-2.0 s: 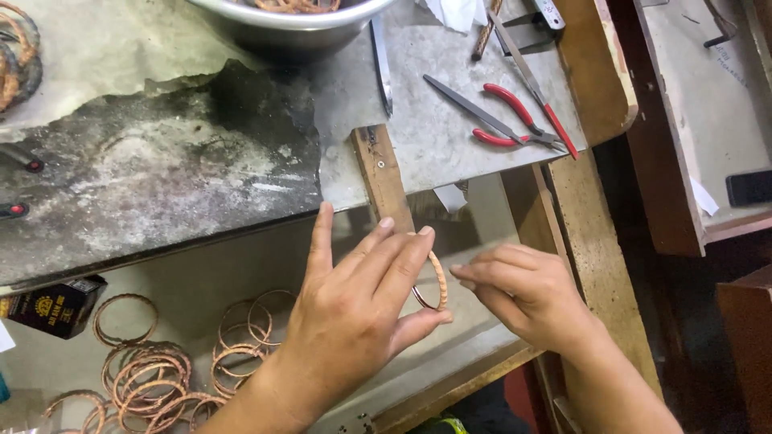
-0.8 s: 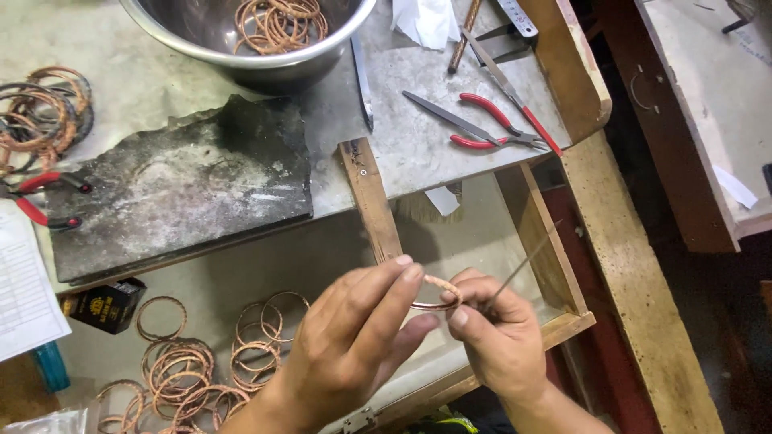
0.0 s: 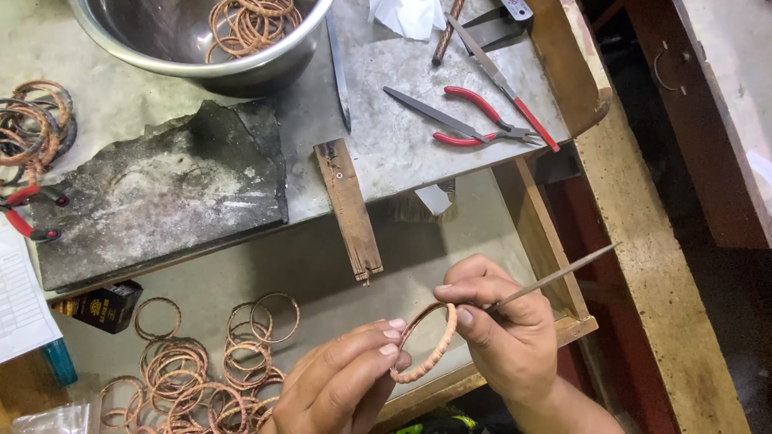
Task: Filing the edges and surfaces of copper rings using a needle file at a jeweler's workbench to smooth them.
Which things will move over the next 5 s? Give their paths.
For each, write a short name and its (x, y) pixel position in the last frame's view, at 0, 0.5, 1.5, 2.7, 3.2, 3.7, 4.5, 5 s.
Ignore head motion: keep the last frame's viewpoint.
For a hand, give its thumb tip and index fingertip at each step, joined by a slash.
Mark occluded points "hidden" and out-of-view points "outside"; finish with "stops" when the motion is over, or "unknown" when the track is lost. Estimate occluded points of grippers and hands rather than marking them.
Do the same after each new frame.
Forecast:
twisted copper ring: (425, 342) (407, 342) (379, 275) (372, 276) (369, 272) (366, 271) (368, 268) (366, 263)
thin needle file: (543, 282) (509, 261) (402, 204) (405, 269) (408, 270) (396, 265) (407, 272) (386, 263)
left hand: (398, 367)/(393, 349) (406, 373)/(388, 360) (381, 292)/(381, 263) (385, 290)/(377, 266) (383, 292)/(372, 260) (379, 292)/(368, 257) (386, 296)/(370, 246) (387, 290)/(364, 237)
right hand: (457, 313)/(442, 293) (435, 310)/(418, 292) (398, 248)/(386, 226) (414, 273)/(405, 267) (435, 268)/(420, 265) (406, 267)/(396, 260) (433, 271)/(417, 268) (400, 254)/(388, 256)

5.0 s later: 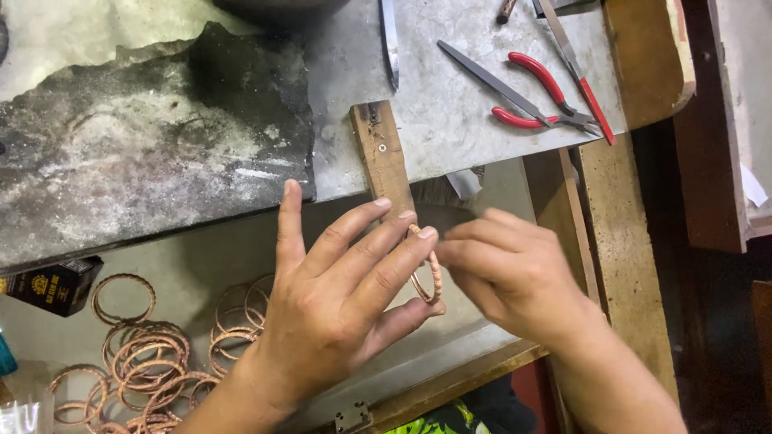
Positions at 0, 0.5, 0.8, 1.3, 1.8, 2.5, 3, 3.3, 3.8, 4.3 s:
thin needle file: (432, 260) (452, 262) (450, 262) (426, 258) (476, 271) (438, 259) (457, 267) (437, 262) (452, 268) (465, 270)
right hand: (449, 252)/(435, 253) (486, 259)/(467, 260) (481, 263)/(465, 261) (450, 251)/(435, 249) (514, 282)/(496, 272) (452, 247)/(446, 256) (489, 271)/(472, 263) (443, 253)/(458, 271) (475, 272)/(459, 267) (496, 279)/(478, 266)

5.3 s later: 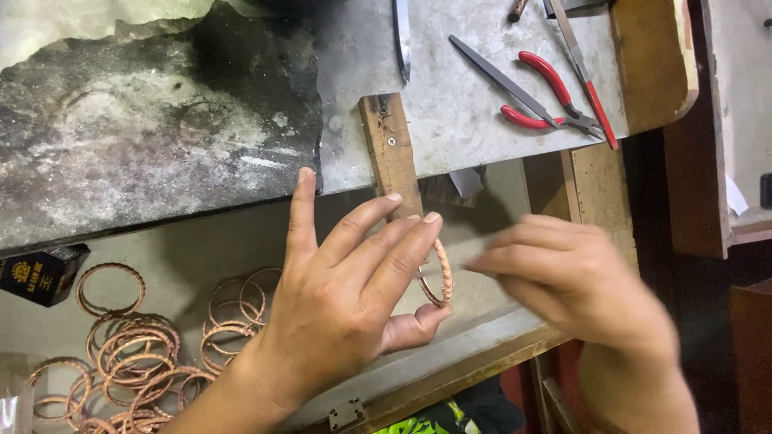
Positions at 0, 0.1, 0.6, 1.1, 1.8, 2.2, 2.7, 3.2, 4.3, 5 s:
thin needle file: (458, 266) (469, 266) (428, 258) (471, 275) (463, 277) (462, 275) (431, 261) (429, 263) (463, 273) (461, 270)
left hand: (457, 299)/(433, 222) (459, 301)/(435, 222) (456, 297)/(426, 218) (453, 290)/(448, 227) (458, 299)/(443, 222) (460, 300)/(444, 219) (453, 293)/(438, 214) (457, 294)/(439, 211) (454, 301)/(454, 225) (455, 302)/(448, 217)
right hand: (488, 272)/(473, 265) (500, 272)/(484, 264) (450, 253)/(444, 254) (513, 283)/(496, 275) (498, 285)/(483, 278) (496, 280)/(480, 275) (451, 250)/(439, 252) (449, 250)/(439, 253) (496, 281)/(480, 270) (488, 275)/(473, 268)

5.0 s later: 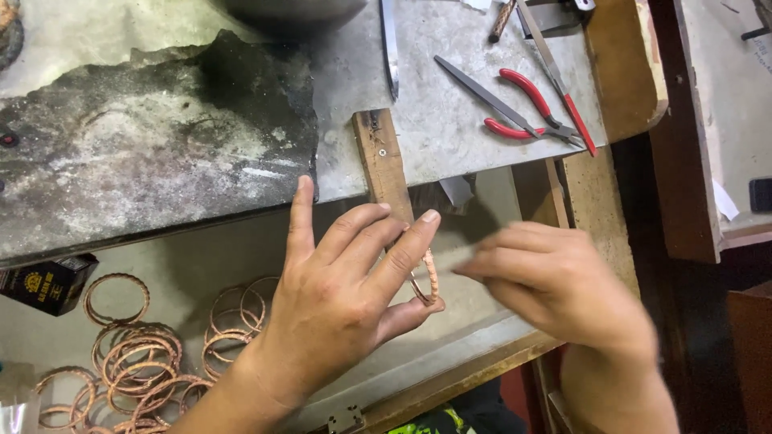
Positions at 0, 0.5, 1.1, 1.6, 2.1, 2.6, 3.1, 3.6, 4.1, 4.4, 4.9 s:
twisted copper ring: (422, 268) (420, 266) (426, 273) (424, 274) (423, 271) (420, 269) (421, 267) (423, 265) (421, 263) (421, 261) (416, 253)
thin needle file: (449, 271) (417, 261) (448, 274) (427, 268) (446, 269) (419, 264) (419, 261) (436, 264) (424, 253) (428, 251) (425, 258)
left hand: (444, 301)/(433, 219) (447, 299)/(425, 213) (446, 299)/(434, 226) (441, 299)/(427, 223) (446, 303)/(427, 219) (446, 303)/(419, 211) (439, 295)/(430, 213) (448, 301)/(425, 213) (451, 303)/(420, 209) (448, 303)/(421, 209) (452, 300)/(406, 209)
right hand: (475, 275)/(460, 269) (438, 250)/(431, 256) (471, 279)/(455, 275) (439, 268)/(438, 267) (474, 272)/(457, 267) (433, 256)/(429, 255) (439, 249)/(423, 252) (454, 269)/(443, 264) (445, 250)/(437, 250) (452, 250)/(439, 249) (452, 260)/(437, 252)

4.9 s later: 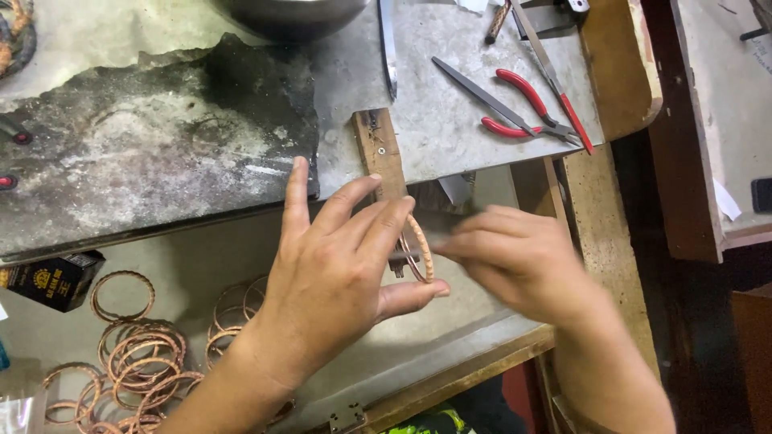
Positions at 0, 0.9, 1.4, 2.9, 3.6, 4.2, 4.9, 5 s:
twisted copper ring: (415, 247) (415, 246) (458, 403) (445, 402) (432, 354) (418, 330) (425, 382) (424, 385)
thin needle file: (425, 253) (428, 249) (541, 300) (565, 336) (538, 331) (483, 306) (449, 342) (445, 342)
left hand: (451, 293)/(405, 204) (409, 273)/(389, 268) outside/(451, 432) (424, 402)/(413, 351) (444, 407)/(438, 391) (424, 361)/(421, 346) (410, 374)/(420, 354) (408, 380)/(417, 356)
right hand: (451, 255)/(436, 247) (470, 251)/(451, 246) (492, 358)/(466, 328) (488, 413)/(473, 394) (446, 379)/(465, 370) (425, 341)/(447, 344) (432, 366)/(417, 365) (430, 366)/(415, 365)

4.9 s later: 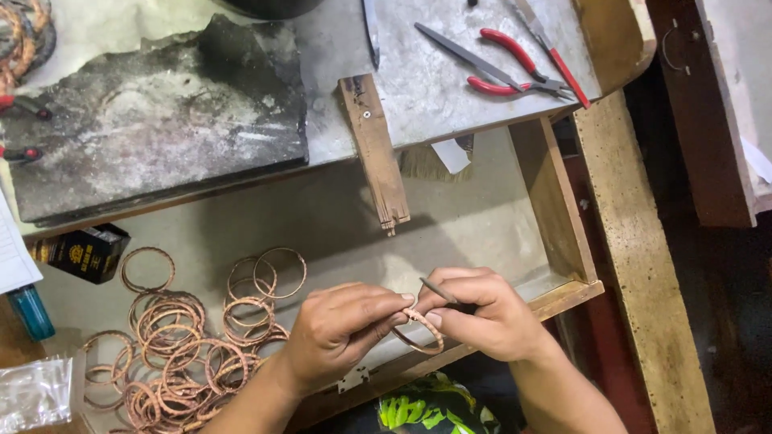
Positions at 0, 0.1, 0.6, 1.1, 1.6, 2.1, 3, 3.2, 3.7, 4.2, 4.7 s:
twisted copper ring: (416, 329) (415, 331) (397, 347) (396, 326) (402, 289) hidden hidden hidden hidden hidden hidden
thin needle file: (440, 292) (436, 293) (434, 298) (447, 276) (461, 284) (517, 254) (509, 236) (505, 232) (498, 233) (474, 250) (466, 230)
left hand: (401, 320)/(410, 302) (399, 326)/(407, 304) (390, 329)/(400, 307) (398, 306)/(400, 294) (393, 301)/(388, 290) (320, 106)/(273, 128) (268, 358)/(262, 380) (265, 378)/(262, 372) (256, 408)/(249, 399) (245, 402)/(238, 394) (244, 382)/(244, 367)
right hand: (423, 315)/(409, 315) (422, 315)/(408, 316) (416, 317)/(411, 318) (420, 296)/(410, 294) (420, 313)/(418, 303) (474, 279)/(462, 271) (474, 268)/(461, 264) (472, 265)/(460, 259) (469, 261)/(455, 259) (451, 277)/(440, 281) (453, 270)/(439, 272)

